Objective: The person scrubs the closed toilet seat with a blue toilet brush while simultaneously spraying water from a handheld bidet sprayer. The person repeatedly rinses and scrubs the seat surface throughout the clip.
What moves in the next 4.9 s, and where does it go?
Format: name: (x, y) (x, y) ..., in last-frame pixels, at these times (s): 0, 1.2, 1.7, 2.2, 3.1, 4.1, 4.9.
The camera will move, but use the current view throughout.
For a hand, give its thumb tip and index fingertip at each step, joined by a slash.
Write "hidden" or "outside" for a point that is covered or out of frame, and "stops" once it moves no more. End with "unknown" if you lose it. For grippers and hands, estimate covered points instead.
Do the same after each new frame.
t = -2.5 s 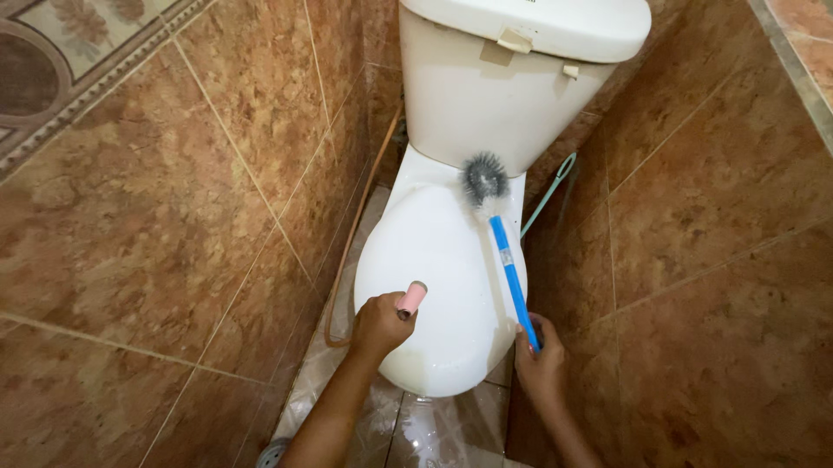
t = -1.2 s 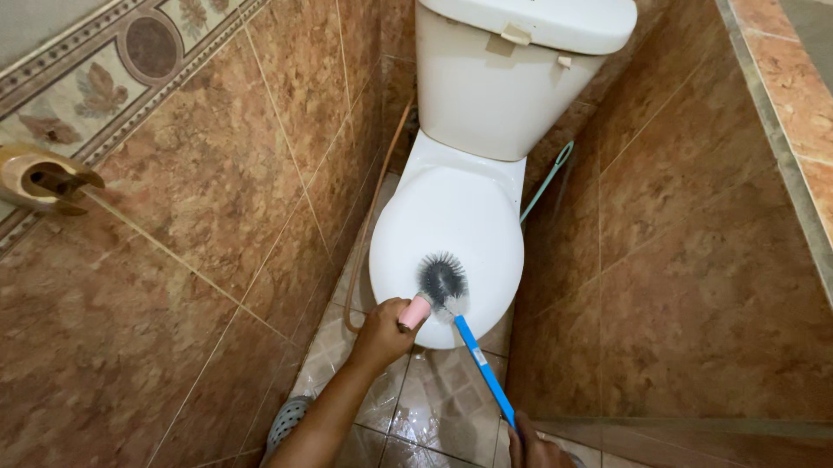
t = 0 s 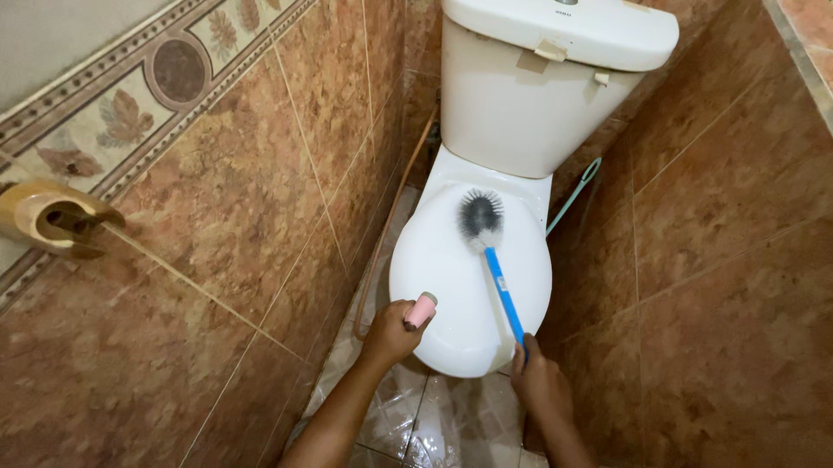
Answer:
blue toilet brush: (498, 276) (532, 276) (532, 279) (502, 262) (506, 248) (504, 242) (500, 244)
pink bidet sprayer with hose: (419, 311) (437, 322) (446, 330) (452, 311) (450, 299) stops
left hand: (427, 317)/(420, 315) (448, 327)/(434, 327) (456, 337)/(444, 334) (457, 317)/(450, 316) (451, 302)/(441, 309) (443, 300)/(436, 304) (445, 300)/(439, 302)
right hand: (517, 347)/(523, 336) (563, 350)/(558, 344) (559, 352)/(557, 343) (521, 336)/(528, 327) (506, 310)/(512, 284) (499, 309)/(507, 285) (494, 311)/(502, 286)

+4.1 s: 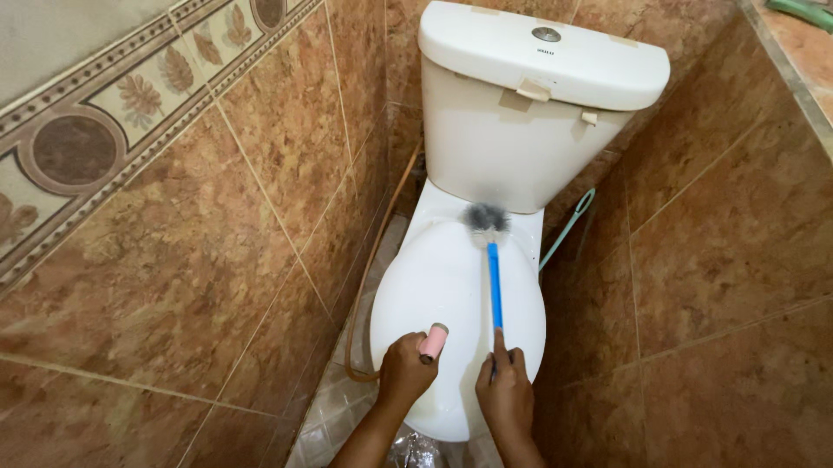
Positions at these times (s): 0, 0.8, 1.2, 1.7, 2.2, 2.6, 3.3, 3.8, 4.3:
blue toilet brush: (495, 283) (491, 285) (489, 285) (476, 284) (431, 292) (448, 287) (469, 284) (494, 286) (532, 297)
right hand: (491, 358)/(499, 331) (486, 360)/(494, 332) (486, 362)/(495, 333) (480, 362)/(486, 331) (459, 373)/(454, 338) (467, 368)/(466, 334) (479, 362)/(484, 333) (496, 365)/(504, 337) (522, 366)/(536, 345)

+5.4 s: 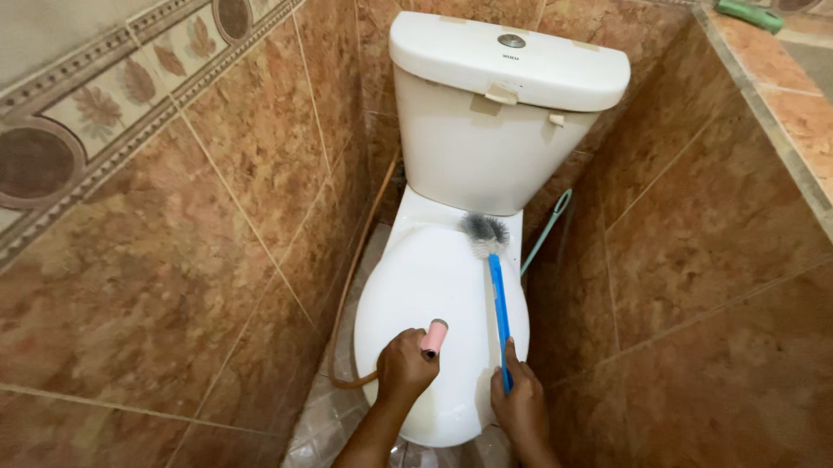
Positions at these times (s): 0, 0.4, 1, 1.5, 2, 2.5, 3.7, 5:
blue toilet brush: (500, 299) (471, 290) (460, 286) (460, 286) (458, 287) (465, 273) (475, 220) (430, 249)
pink bidet sprayer with hose: (433, 339) (414, 334) (413, 335) (413, 337) (413, 337) (402, 315) (411, 292) (397, 299)
left hand: (430, 349)/(423, 348) (411, 342)/(403, 349) (410, 343)/(401, 352) (410, 344)/(401, 352) (410, 346)/(400, 352) (406, 320)/(393, 331) (420, 296)/(404, 313) (404, 304)/(390, 318)
right hand: (499, 371)/(512, 340) (476, 364)/(486, 332) (465, 357)/(475, 325) (464, 358)/(475, 327) (463, 360)/(473, 328) (476, 353)/(493, 320) (493, 300)/(501, 289) (452, 313)/(456, 286)

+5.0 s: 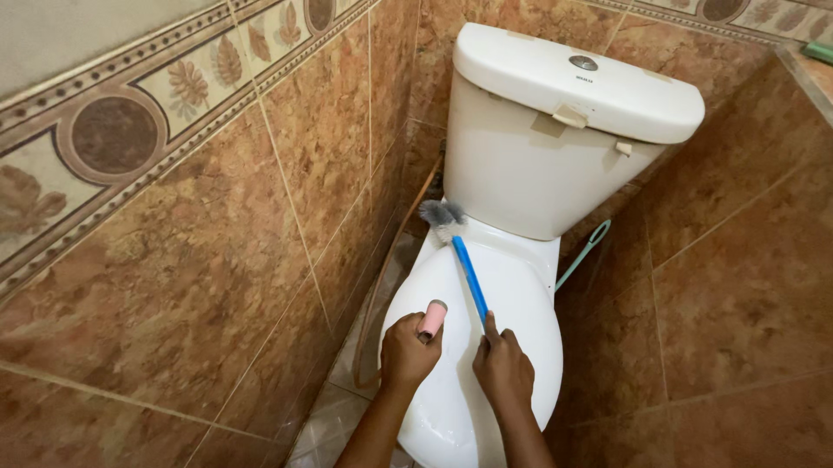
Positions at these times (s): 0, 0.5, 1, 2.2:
blue toilet brush: (469, 270) (488, 277) (469, 266) (545, 304)
pink bidet sprayer with hose: (432, 320) (431, 321) (431, 323) (448, 332)
left hand: (439, 325)/(423, 339) (438, 325)/(421, 340) (440, 330)/(423, 343) (452, 341)/(436, 352)
right hand: (486, 341)/(492, 313) (511, 352)/(516, 325) (491, 337)/(494, 307) (561, 379)/(569, 346)

